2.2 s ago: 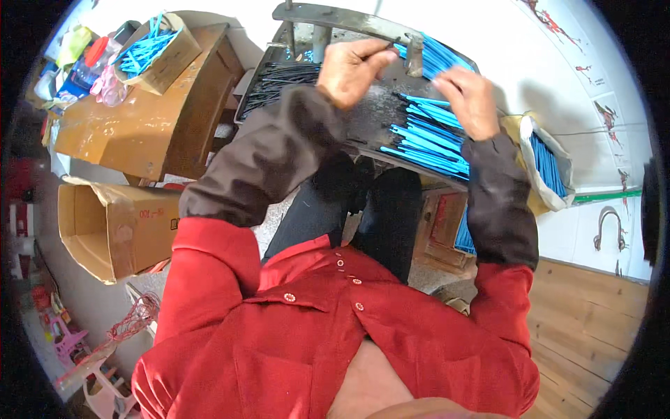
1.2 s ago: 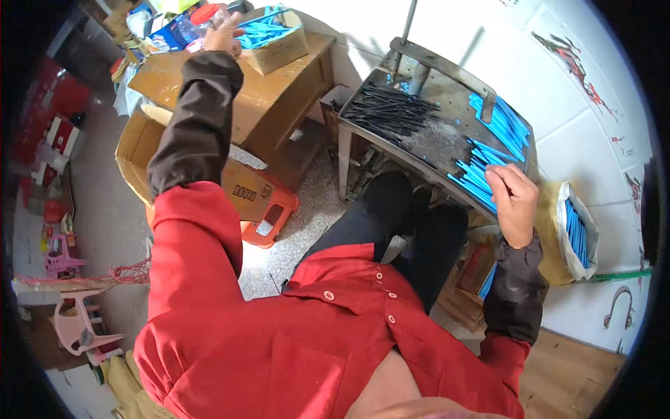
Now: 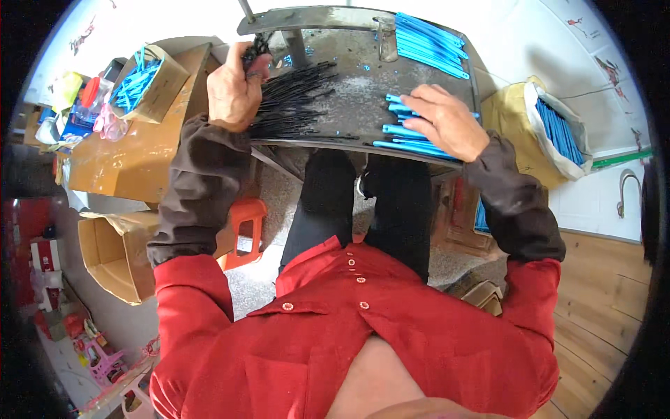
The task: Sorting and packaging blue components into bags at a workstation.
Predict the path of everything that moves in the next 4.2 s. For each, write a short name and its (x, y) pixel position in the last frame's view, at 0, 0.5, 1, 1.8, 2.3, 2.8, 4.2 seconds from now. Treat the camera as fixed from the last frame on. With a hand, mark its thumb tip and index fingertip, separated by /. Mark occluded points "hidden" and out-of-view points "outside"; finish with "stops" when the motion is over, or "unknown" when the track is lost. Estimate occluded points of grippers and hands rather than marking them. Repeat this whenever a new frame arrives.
bundle of thin black refills: (254, 57) (258, 50) (237, 43) (320, 57) (326, 44) (350, 44) (348, 47)
blue pen barrel: hidden (407, 60) (406, 68) (407, 70) (409, 68) (409, 68) (430, 94)
left hand: (260, 64)/(255, 47) (269, 52)/(268, 46) (247, 34)/(243, 22) (338, 61)/(340, 52) (349, 43)/(355, 33) (371, 49)/(375, 46) (367, 48)/(375, 45)
right hand: (413, 119)/(411, 96) (419, 79)/(420, 66) (422, 73)/(416, 61) (419, 61)/(416, 56) (413, 65)/(409, 62) (402, 49)/(401, 53) (427, 64)/(428, 63)

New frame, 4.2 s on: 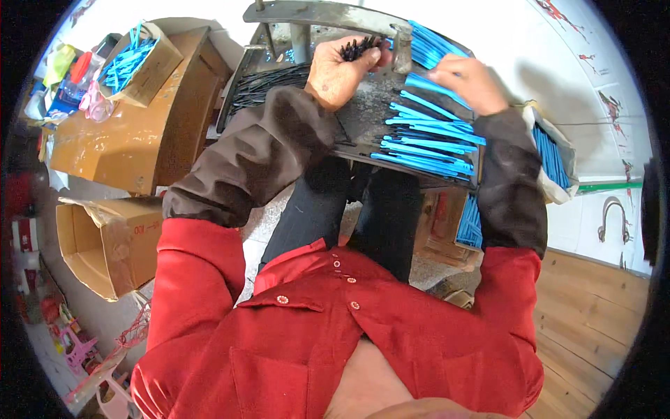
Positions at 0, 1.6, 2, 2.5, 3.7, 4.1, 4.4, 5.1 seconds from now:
bundle of thin black refills: (358, 49) (330, 53) (369, 93) (436, 109) (449, 149) (461, 167) (463, 183) (423, 186)
bunch of blue pens with black tips: (427, 140) (426, 107) (495, 114) (453, 84) (545, 147) hidden hidden hidden
left hand: (378, 54)/(386, 51) (354, 49)/(364, 54) (404, 95)/(416, 97) (454, 103)/(450, 113) (443, 148)/(456, 147) (464, 176)/(459, 159) (462, 195)/(461, 174) (427, 187)/(426, 175)
right hand: (433, 78)/(433, 76) (432, 112)/(416, 71) (484, 123)/(486, 76) (425, 122)/(453, 82) (550, 141)/(560, 133) (502, 277)/(509, 262) (477, 309)/(486, 294) (474, 232)/(477, 229)

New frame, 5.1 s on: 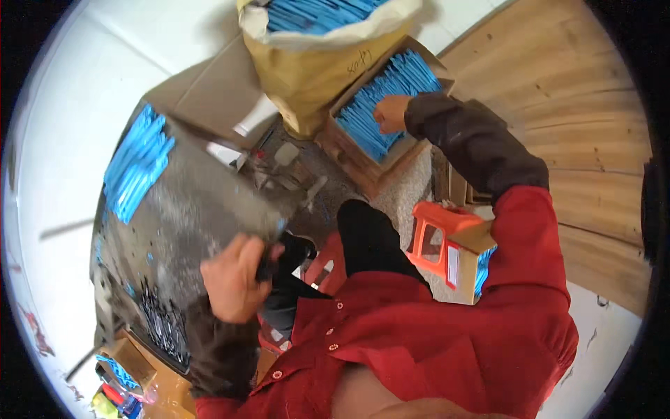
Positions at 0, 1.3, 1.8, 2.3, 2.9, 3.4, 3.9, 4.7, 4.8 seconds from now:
bundle of thin black refills: (266, 266) (273, 248) (244, 140) (229, 72) (137, 97) (276, 80) (130, 89) (237, 78) (237, 75)
yellow woven sack of blue pens: (322, 50) (322, 50) (322, 50) (331, 52) (334, 27) (335, 28) (335, 25) (334, 41) (333, 48)
left hand: (271, 254)/(254, 260) (267, 250)/(264, 246) (257, 125)/(243, 149) (244, 52)/(234, 76) (164, 70)/(166, 84) (287, 56)/(290, 75) (161, 51)/(169, 72) (261, 51)/(246, 69) (264, 49)/(253, 64)
right hand: (386, 134)/(386, 125) (474, 178)/(471, 177) (465, 22)/(467, 29) outside outside outside outside outside outside

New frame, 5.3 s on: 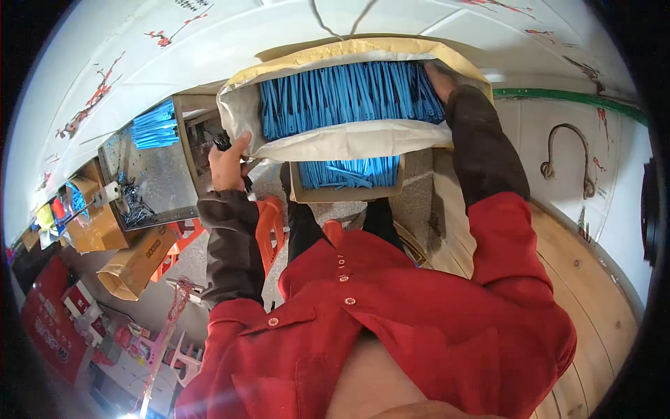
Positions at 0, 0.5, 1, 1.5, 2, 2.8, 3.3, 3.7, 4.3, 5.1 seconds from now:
bundle of thin black refills: (223, 142) (231, 146) (245, 139) (236, 127) (232, 144) (249, 157) (270, 162) (261, 156) stops
yellow woven sack of blue pens: (352, 100) (345, 99) (348, 99) (350, 93) (355, 105) (356, 100) (360, 100) (366, 94) (355, 96) (352, 95)
left hand: (246, 134)/(241, 137) (262, 139)/(257, 138) (259, 133)/(256, 141) (262, 124)/(255, 122) (256, 133)/(249, 133) (272, 143)/(263, 151) (286, 146)/(291, 165) (272, 137)/(275, 154) (282, 143)/(286, 160) (287, 140)/(288, 163)
right hand: (418, 63)/(425, 62) (400, 69)/(434, 67) (314, 111)/(300, 101) (331, 109)/(318, 97) (294, 126)/(278, 109) (396, 89)/(396, 87) (478, 109)/(487, 124) (482, 96)/(481, 109) (425, 72)/(435, 70) (417, 75)/(437, 73)

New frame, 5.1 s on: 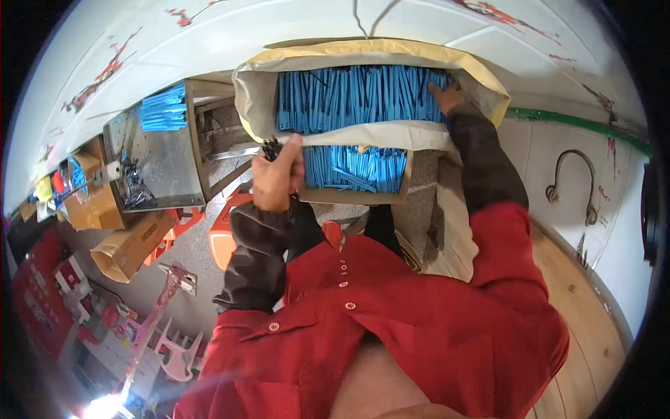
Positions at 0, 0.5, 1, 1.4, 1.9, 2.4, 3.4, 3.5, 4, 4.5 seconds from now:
bundle of thin black refills: (272, 151) (236, 89) (200, 111) (208, 94) (208, 70) (270, 61) (248, 158) (251, 165) (262, 207) (234, 202)
yellow woven sack of blue pens: (366, 98) (367, 94) (360, 103) (362, 105) (365, 94) (360, 95) (367, 105) (368, 106) (359, 100) (353, 104)
left hand: (297, 138)/(296, 161) (264, 89)/(250, 95) (229, 114)/(231, 111) (229, 88)/(214, 92) (228, 65)/(218, 68) (264, 68)/(257, 53) (275, 155)/(273, 167) (273, 164)/(270, 174) (279, 201)/(279, 208) (252, 197)/(251, 203)
right hand: (431, 84)/(452, 84) (475, 92)/(491, 88) (487, 88)/(484, 85) (483, 65)/(488, 56) (485, 53)/(492, 59) (398, 47)/(405, 44) (419, 179)/(421, 177) (419, 184)/(420, 181) (430, 141)/(424, 134) (471, 189)/(459, 184)

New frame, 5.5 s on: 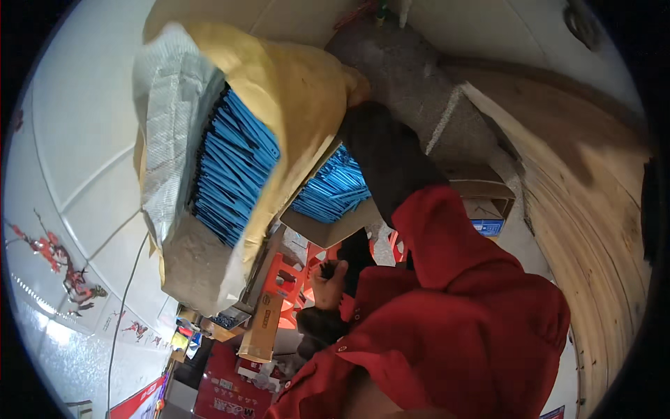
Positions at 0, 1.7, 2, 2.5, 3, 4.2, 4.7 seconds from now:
bundle of thin black refills: (328, 270) hidden (270, 260) (252, 308) (287, 325) hidden hidden
yellow woven sack of blue pens: (246, 152) (249, 162) (218, 213) stops
left hand: (344, 262)/(344, 268) (267, 214)/(269, 218) (269, 252)/(277, 258) (253, 305)/(260, 302) (290, 320)/(294, 325) (284, 305)/(283, 295) (293, 288)/(284, 280)
right hand: (370, 68)/(351, 75) (333, 123)/(330, 116) (372, 188)/(361, 201) (322, 277)/(320, 275) (295, 170)/(296, 159) (323, 154)/(332, 141) (355, 190)/(353, 178)

